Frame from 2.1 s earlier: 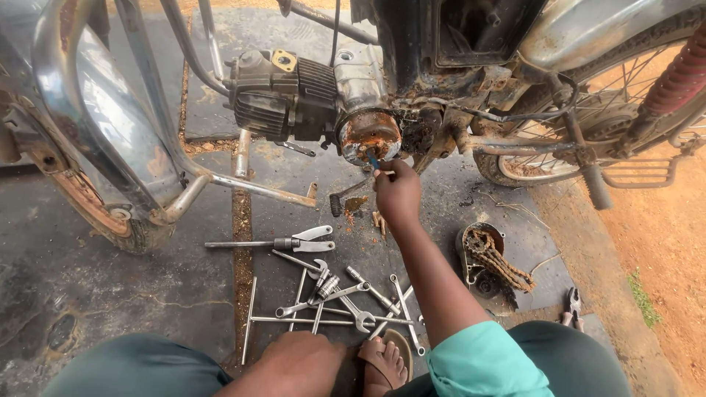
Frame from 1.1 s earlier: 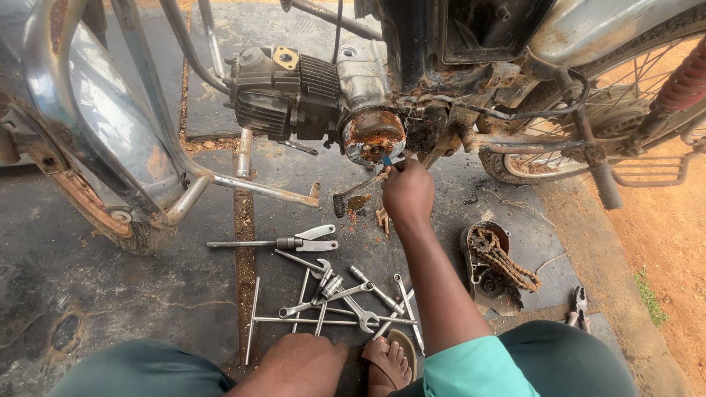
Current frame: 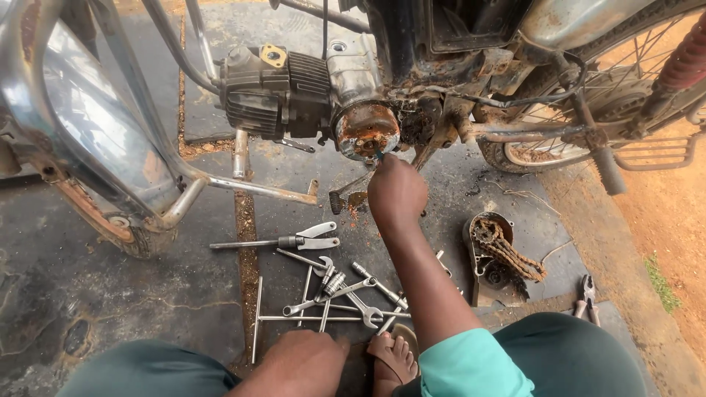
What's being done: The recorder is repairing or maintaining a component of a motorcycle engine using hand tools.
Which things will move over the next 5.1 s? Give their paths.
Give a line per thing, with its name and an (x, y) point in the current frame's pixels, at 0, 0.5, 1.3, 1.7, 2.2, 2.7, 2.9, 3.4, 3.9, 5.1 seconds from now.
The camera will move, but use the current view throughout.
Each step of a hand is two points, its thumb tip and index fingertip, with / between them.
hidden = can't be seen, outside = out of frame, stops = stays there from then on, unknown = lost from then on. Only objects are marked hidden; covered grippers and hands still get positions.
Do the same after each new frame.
blue hacksaw blade: (378, 158) (375, 153) (386, 167) (378, 166) (376, 169) (381, 170) (377, 164) (379, 169) (370, 204) (373, 162)
left hand: (325, 375)/(330, 355) (354, 376)/(353, 363) (345, 373)/(347, 360) (338, 358)/(338, 354) (341, 372)/(332, 365) (339, 370)/(332, 363) (338, 371)/(333, 363) (346, 370)/(342, 366) (334, 378)/(330, 367) (342, 365)/(338, 357)
right hand: (382, 164)/(381, 167) (379, 168)/(380, 152) (389, 177)/(388, 160) (379, 177)/(382, 170) (379, 179)/(378, 175) (382, 174)/(383, 167) (375, 170)/(378, 166) (380, 170)/(384, 167) (370, 175)/(373, 178) (370, 167)/(372, 167)

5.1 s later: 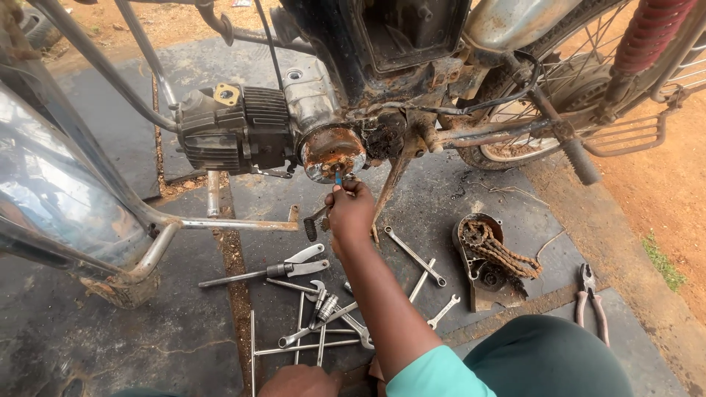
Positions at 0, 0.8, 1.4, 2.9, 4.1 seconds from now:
blue hacksaw blade: (339, 180) (344, 185) (328, 215) (332, 228) hidden
left hand: (327, 390)/(324, 381) (327, 388)/(329, 375) (325, 390)/(325, 379) (323, 392)/(322, 377) (231, 293)/(219, 300)
right hand: (336, 185)/(338, 185) (340, 186)/(340, 183) (329, 186)/(333, 185) (331, 181)/(321, 178) (368, 280)/(369, 265)

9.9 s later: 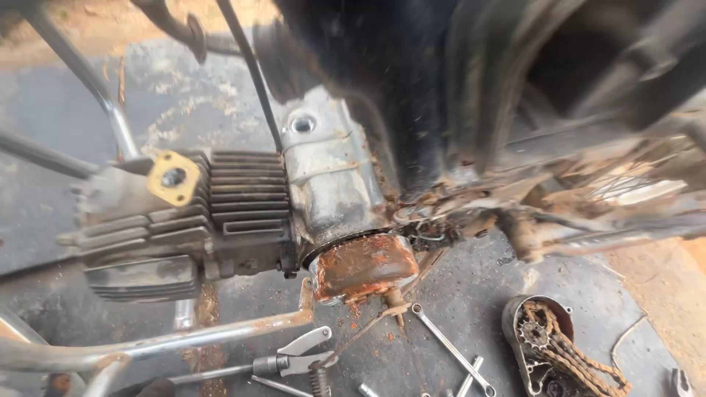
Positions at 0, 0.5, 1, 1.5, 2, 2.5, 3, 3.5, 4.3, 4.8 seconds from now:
silver cylindrical flywheel puller: hidden outside outside outside (407, 388) (389, 356) (397, 361) (392, 361) (401, 371) (405, 374)
right hand: outside/(475, 366) outside unknown

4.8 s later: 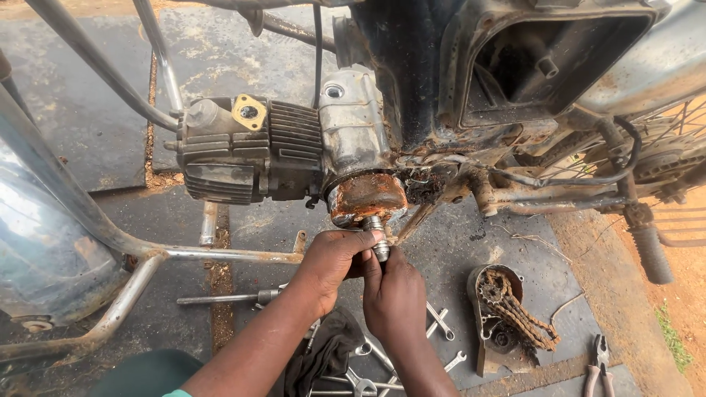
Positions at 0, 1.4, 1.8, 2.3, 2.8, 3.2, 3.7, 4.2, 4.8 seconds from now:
left hand: (375, 233)/(366, 254) (378, 234)/(377, 244) (373, 229)/(383, 239) (380, 233)/(379, 243) (376, 230)/(380, 241) (379, 232)/(380, 248) (371, 229)/(388, 238) (384, 230)/(375, 250) (387, 231)/(378, 253)
right hand: (365, 251)/(379, 268) (366, 257)/(368, 273) (369, 261)/(388, 246) (366, 261)/(384, 249) (371, 263)/(390, 248) (367, 263)/(399, 265) (385, 245)/(361, 269) (368, 250)/(372, 273) (368, 252)/(377, 273)

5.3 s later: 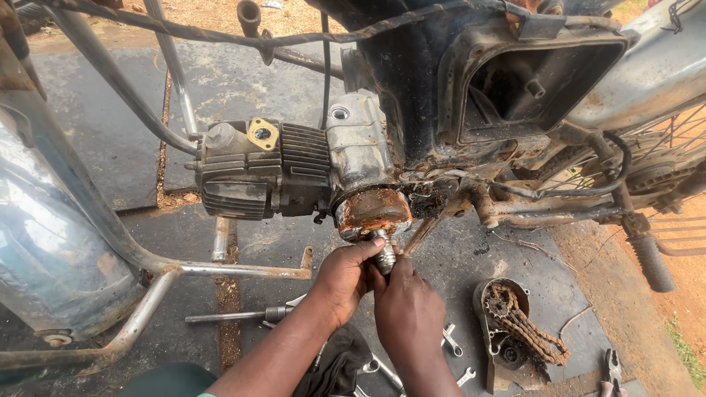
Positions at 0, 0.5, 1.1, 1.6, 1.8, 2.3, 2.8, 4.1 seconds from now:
left hand: (380, 238)/(389, 253) (387, 245)/(382, 268) (369, 239)/(392, 254) (371, 242)/(382, 252) (372, 242)/(386, 253) (381, 243)/(388, 253) (389, 246)/(389, 261) (381, 246)/(396, 252)
right hand: (372, 268)/(396, 272) (375, 269)/(381, 289) (369, 266)/(390, 259) (369, 270)/(397, 258) (370, 272)/(396, 264) (372, 271)/(394, 277) (370, 267)/(382, 275) (378, 267)/(396, 252)

